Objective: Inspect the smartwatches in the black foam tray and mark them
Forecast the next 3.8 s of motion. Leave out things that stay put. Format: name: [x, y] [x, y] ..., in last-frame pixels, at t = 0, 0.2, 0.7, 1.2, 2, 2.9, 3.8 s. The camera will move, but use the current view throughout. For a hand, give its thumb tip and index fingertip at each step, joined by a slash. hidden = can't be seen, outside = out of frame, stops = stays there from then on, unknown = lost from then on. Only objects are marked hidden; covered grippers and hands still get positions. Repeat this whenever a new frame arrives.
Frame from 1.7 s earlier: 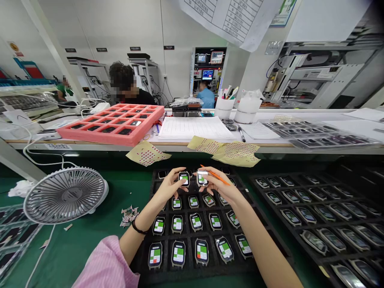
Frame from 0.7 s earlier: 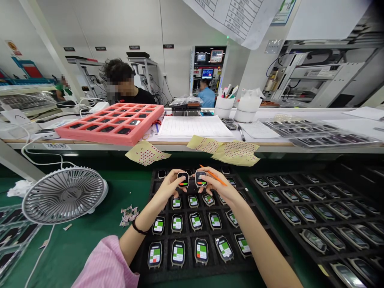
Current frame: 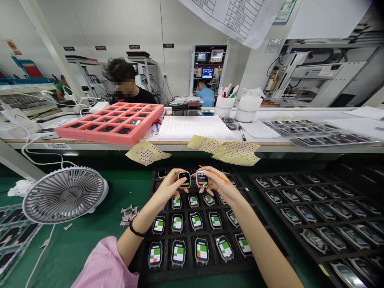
right hand: [203, 171]/[199, 172] [204, 171]/[200, 172] [206, 173]/[202, 171] [204, 182]/[200, 171] [203, 178]/[200, 172] [201, 175]/[199, 176] [203, 174]/[197, 172]

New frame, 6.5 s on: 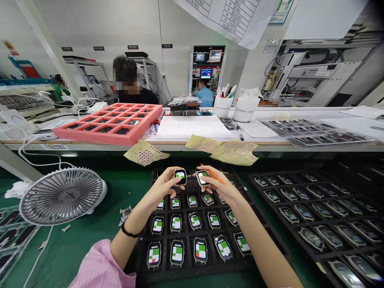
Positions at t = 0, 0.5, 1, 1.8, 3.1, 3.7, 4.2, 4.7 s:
smartwatch with silver case: [179, 177] [180, 177] [183, 180] [189, 186] [186, 193] [183, 195] [184, 203] [185, 204]
smartwatch with silver case: [203, 178] [207, 178] [204, 179] [197, 186] [195, 190] [192, 192] [194, 200] [195, 200]
thin orange marking pencil: [215, 174] [215, 174] [213, 175] hidden [207, 190] [236, 192] [256, 229] [258, 231]
left hand: [183, 177]/[183, 170] [184, 177]/[183, 170] [190, 191]/[185, 175] [192, 196]/[195, 178] [199, 199]/[198, 183] [200, 202]/[194, 182] [203, 210]/[195, 189] [204, 209]/[197, 190]
right hand: [201, 177]/[197, 170] [201, 175]/[199, 170] [201, 175]/[197, 170] [191, 176]/[186, 178] [190, 197]/[185, 182] [230, 183]/[209, 170] [248, 208]/[216, 223] [248, 209]/[214, 227]

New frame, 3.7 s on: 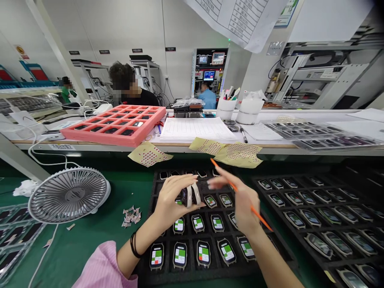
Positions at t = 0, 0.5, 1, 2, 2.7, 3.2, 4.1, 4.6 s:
smartwatch with silver case: [187, 196] [188, 204] [189, 205] [190, 204] [165, 182] [166, 177] hidden hidden
smartwatch with silver case: [196, 194] [198, 201] [198, 202] [199, 200] [169, 182] [168, 183] [178, 189] [178, 189]
thin orange marking pencil: [241, 194] [262, 232] [264, 234] [253, 233] [254, 208] [252, 206] [246, 180] [242, 179]
left hand: [204, 204]/[198, 184] [207, 211]/[199, 190] [208, 211]/[201, 191] [208, 208]/[202, 191] [168, 187]/[168, 179] [175, 179]/[170, 169] [166, 185]/[166, 182] [181, 191]/[181, 186]
right hand: [235, 185]/[213, 172] [254, 211]/[221, 225] [253, 212]/[218, 229] [241, 213]/[211, 229] [246, 192]/[221, 204] [242, 190]/[220, 202] [234, 171]/[230, 184] [236, 176]/[235, 182]

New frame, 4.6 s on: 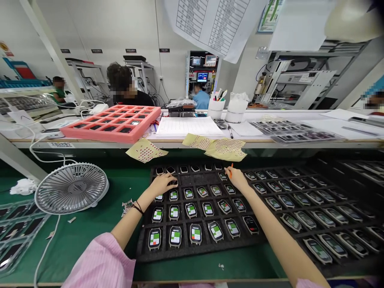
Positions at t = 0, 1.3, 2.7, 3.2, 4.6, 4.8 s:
thin orange marking pencil: [231, 172] hidden [206, 164] [212, 163] [205, 164] [206, 165]
smartwatch with silver case: [223, 177] [222, 175] [198, 166] [202, 159] [189, 161] [190, 164]
smartwatch with silver case: [159, 197] [159, 197] [159, 196] [182, 188] [178, 182] [179, 182]
left hand: [176, 185]/[177, 181] [163, 192]/[160, 191] [162, 203]/[166, 191] [186, 184]/[189, 181] [180, 176]/[186, 175] [181, 178]/[186, 174]
right hand: [225, 170]/[224, 175] [219, 171]/[218, 174] [194, 174]/[193, 160] [199, 170]/[198, 158] [195, 168]/[195, 162] [196, 164]/[195, 164]

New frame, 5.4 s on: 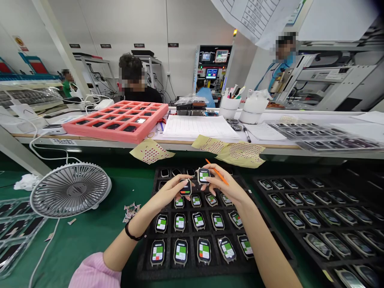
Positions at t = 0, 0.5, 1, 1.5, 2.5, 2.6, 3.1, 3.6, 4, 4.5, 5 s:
left hand: [189, 180]/[193, 178] [190, 185]/[193, 177] [187, 180]/[192, 176] [190, 187]/[194, 177] [187, 183]/[191, 175] [187, 184]/[191, 175] [185, 180]/[190, 174] [187, 181]/[191, 174] [190, 189]/[190, 175] [188, 182]/[192, 177] [188, 181]/[192, 177]

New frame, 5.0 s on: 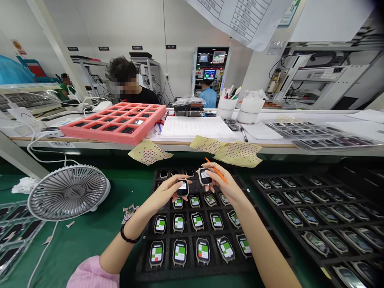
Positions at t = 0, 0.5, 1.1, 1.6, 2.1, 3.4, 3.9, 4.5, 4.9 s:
thin orange marking pencil: [217, 171] [217, 171] [215, 173] [218, 172] [216, 173] [219, 170] [213, 172] [206, 174] [198, 185]
smartwatch with silver case: [205, 177] [205, 177] [203, 174] [208, 179] [207, 174] [209, 172] [212, 175] [194, 183] [191, 189]
left hand: [186, 181]/[190, 178] [186, 181]/[190, 177] [187, 188]/[187, 174] [187, 182]/[190, 182] [190, 190]/[188, 178] [186, 189]/[188, 172] [185, 179]/[186, 174] [188, 190]/[187, 170] [188, 198]/[193, 184]
right hand: [206, 171]/[202, 167] [206, 172]/[202, 167] [203, 180]/[200, 166] [206, 170]/[204, 170] [204, 179]/[203, 168] [207, 172]/[206, 165] [209, 165]/[207, 167] [195, 175]/[192, 174] [185, 187]/[184, 179]

